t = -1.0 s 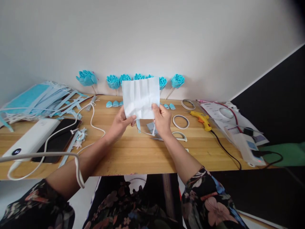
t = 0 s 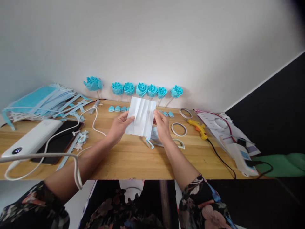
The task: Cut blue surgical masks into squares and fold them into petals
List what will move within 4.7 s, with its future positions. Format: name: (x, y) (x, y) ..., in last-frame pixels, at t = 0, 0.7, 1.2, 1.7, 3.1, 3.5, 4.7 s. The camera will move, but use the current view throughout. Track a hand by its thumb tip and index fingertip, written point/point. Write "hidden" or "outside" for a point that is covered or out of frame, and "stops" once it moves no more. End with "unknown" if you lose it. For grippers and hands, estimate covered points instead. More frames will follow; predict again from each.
blue and white mask fabric sheet: (141, 117) (138, 123) (139, 126) (138, 122) (142, 106) (136, 111) (138, 128)
left hand: (137, 117)/(137, 113) (130, 111)/(130, 116) (133, 115)/(134, 118) (129, 111)/(131, 114) (136, 116)/(134, 117) (131, 111)/(131, 111) (130, 112)/(128, 118)

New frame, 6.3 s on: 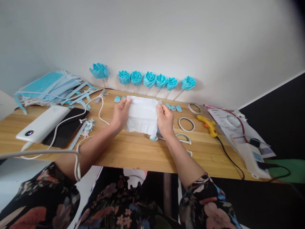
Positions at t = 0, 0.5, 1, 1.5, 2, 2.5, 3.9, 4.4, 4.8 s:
blue and white mask fabric sheet: (142, 115) (140, 111) (146, 106) (145, 105) (145, 101) (150, 99) (145, 114) (147, 118) (145, 116)
right hand: (159, 104)/(158, 113) (151, 108)/(150, 111) (160, 104)/(164, 116) (160, 104)/(162, 115) (159, 104)/(162, 116) (165, 102)/(165, 115) unknown

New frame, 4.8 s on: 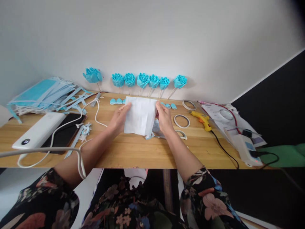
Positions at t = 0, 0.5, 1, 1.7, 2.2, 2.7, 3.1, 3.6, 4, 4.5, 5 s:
blue and white mask fabric sheet: (140, 116) (139, 110) (138, 110) (139, 108) (141, 106) (140, 110) (141, 108) (141, 108) (141, 108) (140, 109) (147, 114)
left hand: (132, 103)/(135, 108) (126, 98)/(134, 102) (134, 106)/(133, 105) (131, 101)/(131, 103) (129, 103)/(128, 103) (130, 102)/(128, 102) (131, 104)/(127, 96) (131, 103)/(123, 88) (130, 103)/(123, 89) (130, 102)/(128, 95) (134, 106)/(138, 100)

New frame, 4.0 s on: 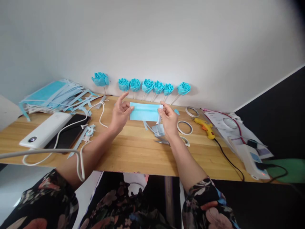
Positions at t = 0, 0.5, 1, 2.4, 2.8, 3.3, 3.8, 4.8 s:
blue and white mask fabric sheet: (145, 112) (144, 114) (151, 118) (142, 114) stops
left hand: (135, 107)/(129, 93) (135, 106)/(133, 99) (139, 110)/(143, 104) (138, 106)/(136, 110) (135, 107)/(135, 106) (139, 110)/(137, 105) (137, 108)/(131, 94) (135, 111)/(133, 95)
right hand: (159, 109)/(159, 102) (159, 108)/(157, 105) (165, 104)/(162, 114) (154, 111)/(156, 117) (157, 112)/(155, 111) (157, 109)/(158, 103) (156, 112)/(158, 100) (155, 112)/(162, 95)

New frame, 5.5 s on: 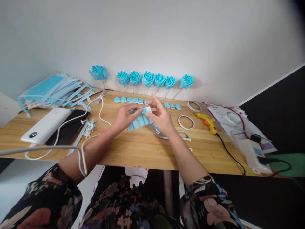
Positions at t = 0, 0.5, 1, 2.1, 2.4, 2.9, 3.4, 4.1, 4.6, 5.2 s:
blue and white mask fabric sheet: (140, 119) (147, 110) (150, 111) (150, 119) (144, 112) (147, 108) (145, 106) (145, 106) (146, 112) (146, 114)
left hand: (143, 109)/(143, 113) (139, 105)/(137, 107) (137, 101)/(132, 110) (144, 108)/(145, 111) (135, 100)/(136, 102) (138, 102)/(139, 101) (140, 106)/(139, 101) (138, 102)/(138, 102) (138, 102)/(138, 106) (134, 103)/(134, 104)
right hand: (145, 113)/(148, 96) (162, 101)/(160, 106) (164, 98)/(170, 111) (166, 98)/(162, 111) (164, 99)/(156, 112) (160, 101)/(160, 107) (158, 103)/(157, 107) (160, 102)/(159, 108) (157, 103)/(158, 112) (162, 106)/(159, 106)

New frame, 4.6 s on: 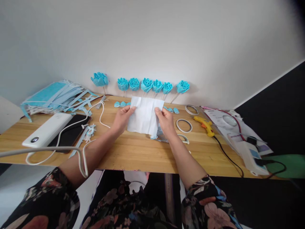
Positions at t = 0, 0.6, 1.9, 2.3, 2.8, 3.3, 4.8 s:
blue and white mask fabric sheet: (145, 116) (145, 118) (147, 114) (143, 111) (143, 108) (144, 111) (140, 119)
left hand: (137, 107)/(137, 111) (133, 108)/(134, 109) (142, 114)/(136, 119) (139, 111)/(134, 116) (135, 105)/(131, 111) (131, 106)/(131, 107) (144, 119)/(142, 117)
right hand: (156, 108)/(157, 116) (160, 110)/(157, 110) (158, 107)/(158, 107) (159, 104)/(155, 111) (154, 109)/(155, 113) (160, 110)/(157, 110) (148, 114)/(149, 113)

